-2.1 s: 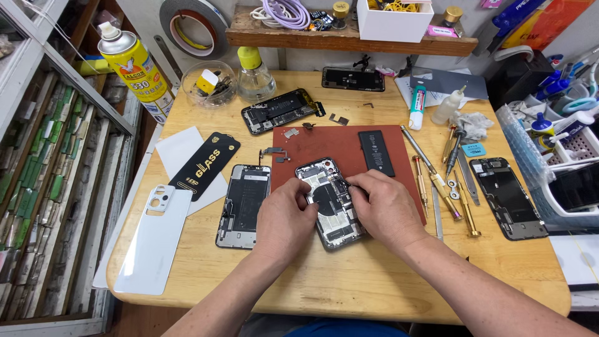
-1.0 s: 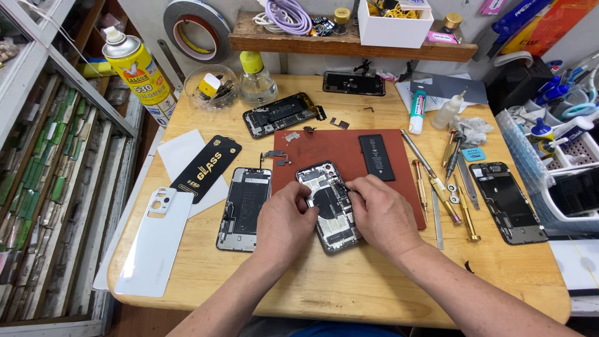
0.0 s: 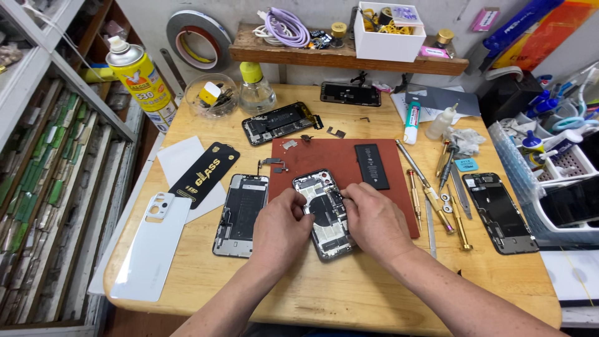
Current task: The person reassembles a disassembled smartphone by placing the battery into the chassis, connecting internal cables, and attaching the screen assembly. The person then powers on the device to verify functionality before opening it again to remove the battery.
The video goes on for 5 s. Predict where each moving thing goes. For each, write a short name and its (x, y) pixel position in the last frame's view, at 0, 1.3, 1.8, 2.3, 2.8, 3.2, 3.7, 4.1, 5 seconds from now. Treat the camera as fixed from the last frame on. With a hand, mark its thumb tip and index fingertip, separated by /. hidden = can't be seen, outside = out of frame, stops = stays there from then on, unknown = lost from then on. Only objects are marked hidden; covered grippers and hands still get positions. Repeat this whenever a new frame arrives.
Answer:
black phone battery: (372, 167) (372, 167) (372, 167) (372, 167) (372, 167) (362, 163) (351, 164) (324, 219) (314, 203)
black tweezers: (343, 197) (342, 198) (369, 202) (369, 203) (411, 240) stops
left hand: (311, 218)/(303, 207) (309, 219)/(299, 209) (306, 219)/(298, 220) (310, 220)/(296, 212) (312, 235)/(292, 205) (312, 241)/(293, 211) (316, 202)/(317, 207) (304, 210)/(306, 216) (308, 206)/(289, 173)
right hand: (346, 201)/(346, 199) (345, 203)/(345, 199) (370, 210)/(370, 196) (370, 215)/(373, 199) (380, 190)/(395, 174) (353, 186)/(379, 172) (354, 179)/(352, 177) (349, 219)/(346, 219) (351, 218)/(350, 206)

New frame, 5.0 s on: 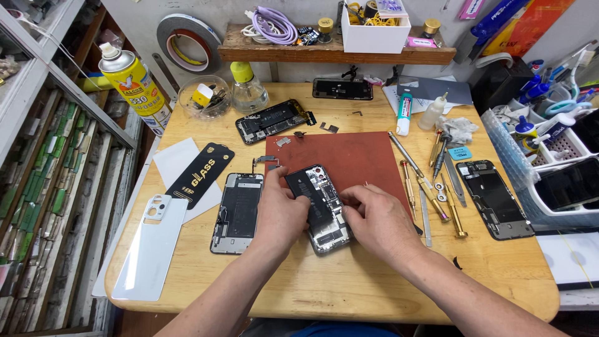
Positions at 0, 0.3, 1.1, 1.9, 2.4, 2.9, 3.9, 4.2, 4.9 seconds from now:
open smartphone chassis: (322, 209) (321, 210) (323, 192) (332, 165) stops
black phone battery: (309, 198) (314, 203) (292, 191) (325, 169) stops
left hand: (304, 201)/(284, 170) (306, 203)/(289, 172) (285, 196)/(266, 168) (319, 171)/(302, 145) (321, 167)/(305, 140) (322, 167)/(303, 146) stops
right hand: (346, 211)/(345, 200) (346, 216)/(345, 203) (330, 231)/(346, 170) (369, 183)/(356, 162) (364, 184)/(347, 167) (356, 184)/(343, 171) (358, 189)/(347, 174) (366, 177)/(349, 160) (363, 177)/(347, 168)

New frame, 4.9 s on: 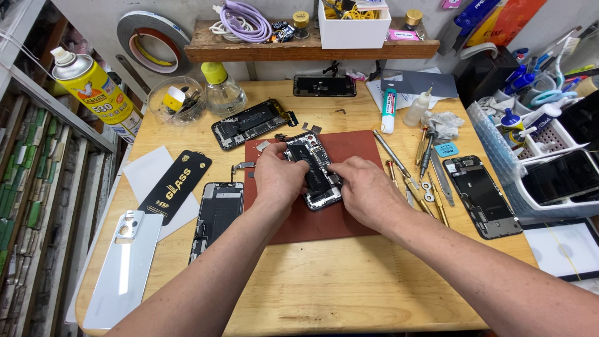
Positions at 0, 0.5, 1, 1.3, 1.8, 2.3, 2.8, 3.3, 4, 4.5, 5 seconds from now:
open smartphone chassis: (314, 171) (314, 170) (314, 171) (319, 170) (329, 179) (334, 188) (322, 195) (322, 195) (321, 199) (314, 200) (293, 204)
black phone battery: (309, 169) (310, 170) (309, 170) (313, 169) (326, 192) (318, 197) (310, 203) stops
phone screen assembly: (481, 196) (481, 196) (481, 196) (481, 196) (485, 194) (487, 196) (433, 135) (313, 157) (321, 147) (312, 139) (326, 165)
left hand: (305, 166)/(286, 147) (305, 167)/(284, 146) (302, 174)/(278, 149) (308, 169)/(288, 159) (303, 187)/(349, 165) (324, 213)/(341, 181) (314, 161)/(302, 119) (303, 161)/(309, 155) (304, 155)/(307, 154) (296, 146)/(299, 145) (307, 169)/(312, 166)
right hand: (348, 179)/(332, 169) (343, 188)/(327, 172) (345, 187)/(331, 162) (465, 173)/(486, 142) (474, 224)/(502, 181) (478, 224)/(514, 190) (450, 153)/(450, 148) (343, 156)/(339, 146) (350, 179)/(348, 168) (355, 181)/(351, 169) (352, 192)/(341, 178)

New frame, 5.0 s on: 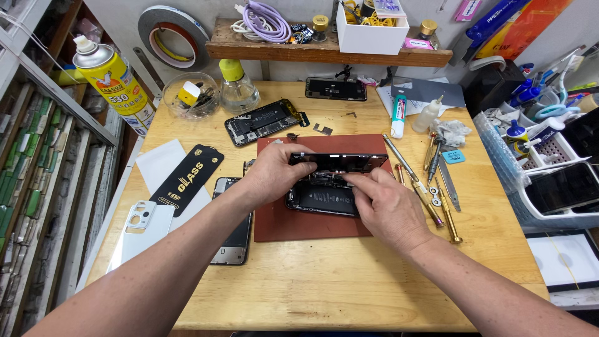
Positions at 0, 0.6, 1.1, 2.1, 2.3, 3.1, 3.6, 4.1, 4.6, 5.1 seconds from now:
right hand: (357, 192)/(347, 177) (351, 198)/(339, 187) (353, 202)/(339, 188) (348, 202)/(346, 197) (343, 201)/(342, 197) (343, 202)/(342, 198) (342, 200)/(344, 196) (355, 203)/(341, 186) stops

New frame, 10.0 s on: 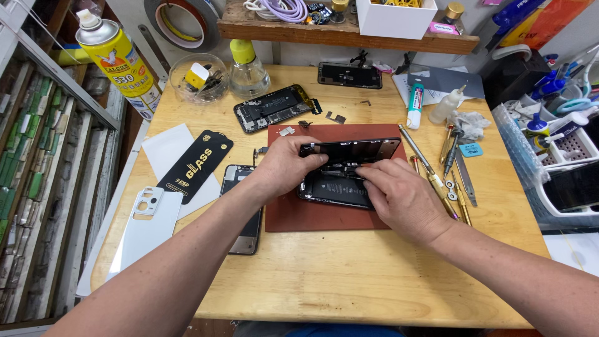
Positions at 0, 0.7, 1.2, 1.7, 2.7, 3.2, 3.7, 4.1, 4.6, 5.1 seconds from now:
right hand: (369, 186)/(361, 173) (368, 192)/(351, 179) (369, 188)/(354, 175) (366, 191)/(351, 178) (358, 190)/(351, 182) (360, 186)/(350, 173) stops

